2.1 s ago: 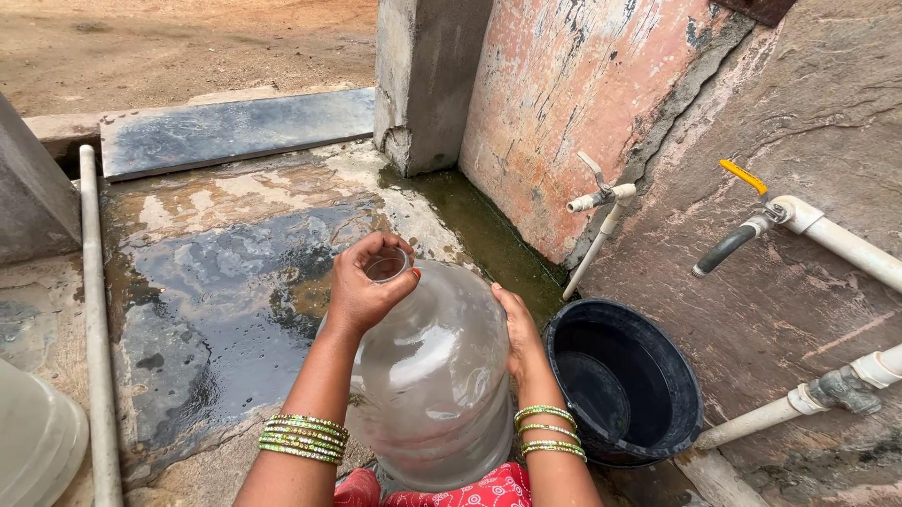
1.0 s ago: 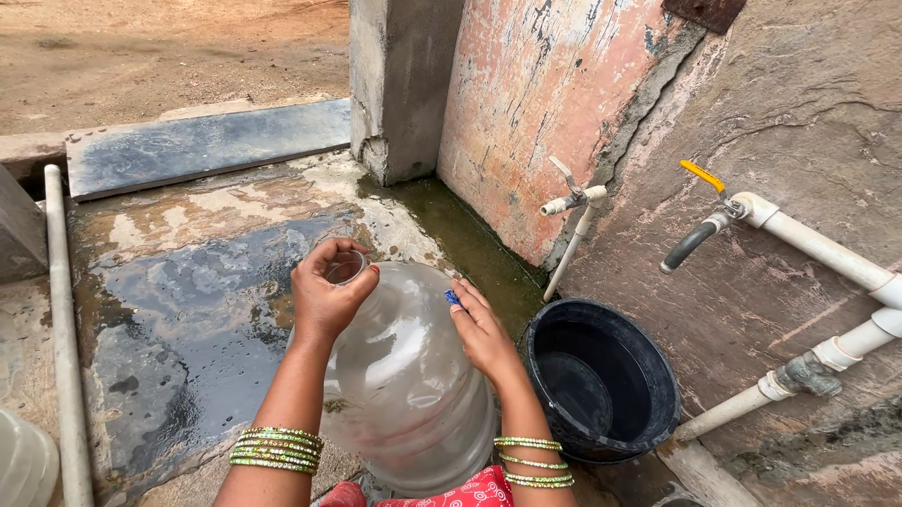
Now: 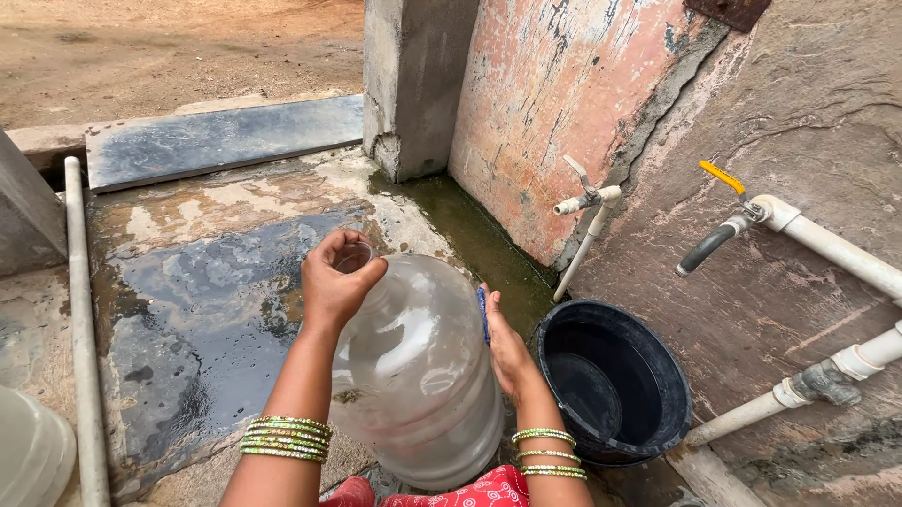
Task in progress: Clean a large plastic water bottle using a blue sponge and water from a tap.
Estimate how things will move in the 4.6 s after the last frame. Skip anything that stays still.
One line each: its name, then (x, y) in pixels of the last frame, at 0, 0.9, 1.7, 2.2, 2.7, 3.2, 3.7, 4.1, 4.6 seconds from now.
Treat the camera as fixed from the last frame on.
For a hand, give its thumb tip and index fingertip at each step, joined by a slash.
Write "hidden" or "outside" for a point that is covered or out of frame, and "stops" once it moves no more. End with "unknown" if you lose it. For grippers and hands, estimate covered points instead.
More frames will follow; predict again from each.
large clear plastic water bottle: (414, 363) (410, 343) (414, 348) (414, 346) (415, 343) (389, 341) (390, 348) (386, 346) (382, 335)
blue scrub sponge: (483, 315) (485, 399) (493, 364) (479, 396) (496, 440) (493, 396) (500, 401) (481, 422) (472, 421)
left hand: (378, 258)/(368, 248) (360, 247)/(345, 239) (359, 250)/(348, 242) (361, 247)/(347, 240) (353, 248)/(342, 243) (311, 241)/(295, 238) (312, 247)/(298, 244) (312, 245)/(295, 241) (303, 243)/(282, 237)
right hand: (494, 298)/(478, 288) (506, 369)/(496, 373) (496, 377)/(499, 354) (496, 389)/(492, 372) (541, 411)/(503, 433) (516, 386)/(499, 386) (520, 388)/(498, 387) (502, 408)/(490, 405) (498, 402)/(486, 400)

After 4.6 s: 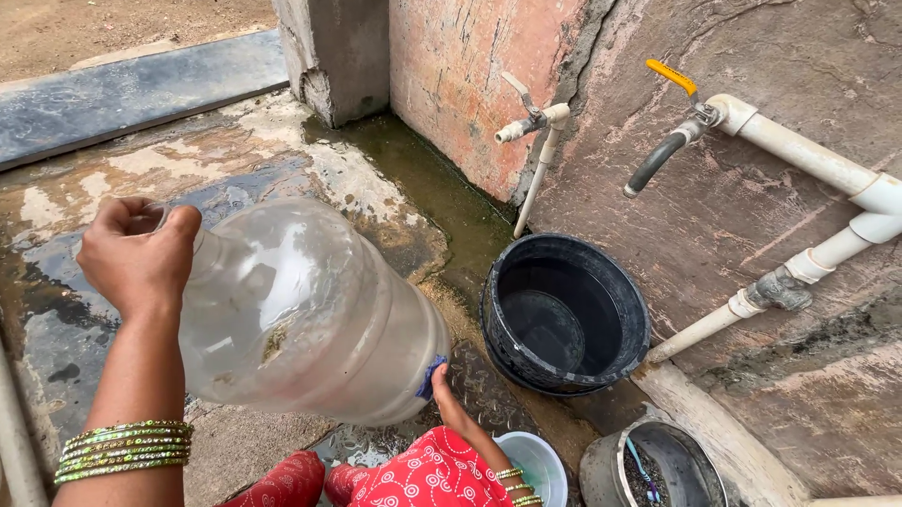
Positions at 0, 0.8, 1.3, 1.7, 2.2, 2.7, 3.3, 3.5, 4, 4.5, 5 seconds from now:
large clear plastic water bottle: (304, 310) (325, 332) (343, 330) (334, 310) (354, 329) (332, 337) (344, 320) (347, 319) (341, 326) stops
blue scrub sponge: (431, 377) (405, 284) (394, 244) (362, 279) (341, 318) (374, 294) (301, 398) (298, 390) (350, 335) (393, 358) (449, 376)
left hand: (181, 217)/(154, 214) (224, 219)/(203, 214) (262, 219)/(234, 216) (288, 212)/(258, 206) (292, 257)/(286, 247) (325, 273)/(312, 252) (326, 248)/(313, 235) (329, 245)/(318, 232) (331, 249)/(321, 235) (310, 243)/(303, 233) (299, 242)/(294, 231)
right hand: (453, 356)/(446, 353) (433, 292)/(408, 277) (418, 247)/(397, 235) (335, 361)/(351, 271) (302, 397)/(326, 318) (306, 440)/(350, 291) (333, 464)/(307, 421) (317, 473)/(286, 418) (353, 384)/(328, 337) (388, 395)/(379, 358) (450, 368)/(443, 349)

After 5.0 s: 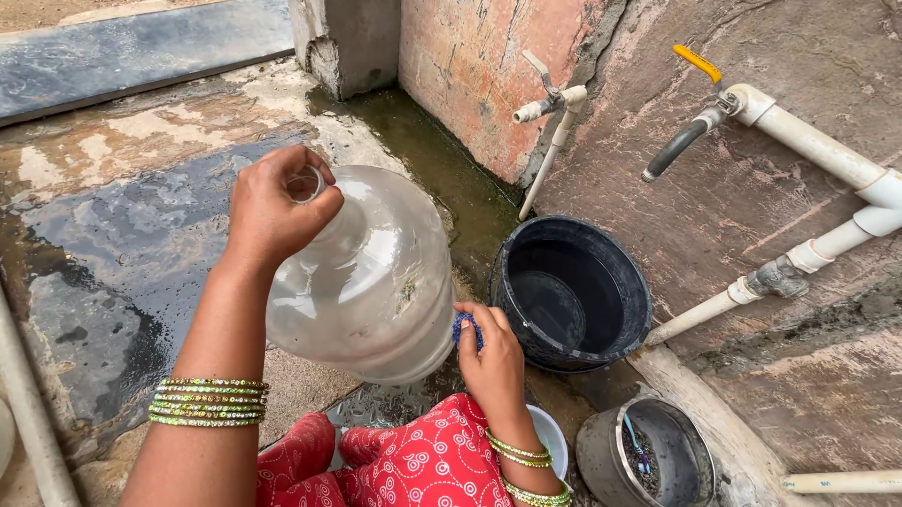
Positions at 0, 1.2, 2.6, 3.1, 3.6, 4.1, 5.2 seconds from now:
blue scrub sponge: (467, 330) (449, 340) (459, 328) (460, 328) (461, 326) (454, 340) (490, 296)
right hand: (468, 322)/(461, 305) (458, 345)/(436, 330) (440, 325)/(444, 318) (441, 325)/(443, 318) (440, 327)/(444, 318) (439, 334)/(442, 330) (493, 290)/(493, 282)

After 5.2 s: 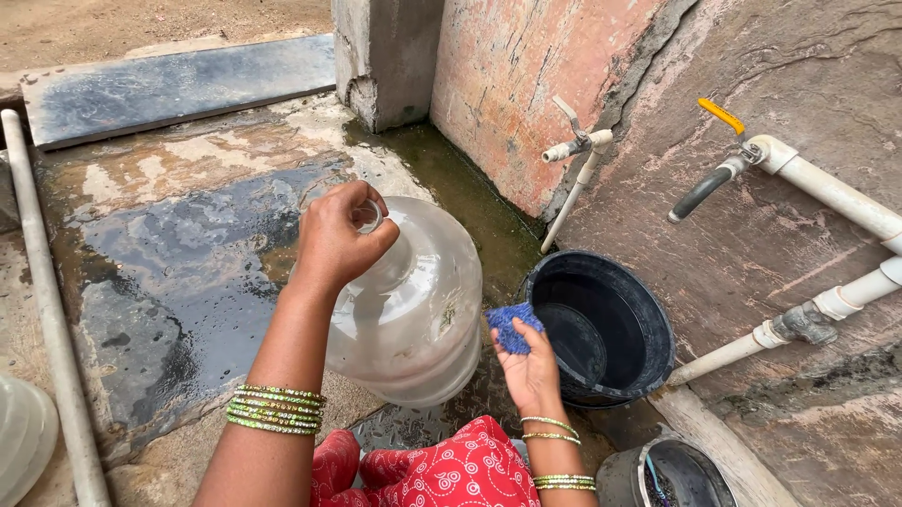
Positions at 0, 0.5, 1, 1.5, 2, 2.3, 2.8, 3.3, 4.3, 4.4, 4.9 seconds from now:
large clear plastic water bottle: (403, 299) (411, 294) (404, 295) (409, 300) (413, 320) (421, 308) (410, 312) (413, 311) (394, 303) (382, 309) (372, 293)
blue scrub sponge: (514, 325) (366, 324) (438, 339) (405, 310) (436, 239) (381, 321) (440, 331) (495, 295) (480, 325) (462, 323) (467, 338)
left hand: (386, 221)/(379, 214) (409, 218)/(397, 209) (405, 221)/(393, 213) (419, 234)/(407, 223) (420, 243)/(417, 230) (419, 240)/(416, 229) (394, 246)/(397, 240) (382, 247)/(385, 244) (368, 239)/(368, 235) (358, 244)/(359, 239) (324, 226)/(325, 223)
right hand: (518, 319)/(518, 312) (351, 401)/(338, 368) (428, 406)/(405, 359) (397, 362)/(390, 320) (382, 318)/(413, 233) (329, 408)/(328, 334) (441, 338)/(429, 330) (495, 289)/(493, 277) (492, 323)/(487, 313) (487, 335)/(481, 304) (477, 331)/(469, 322)

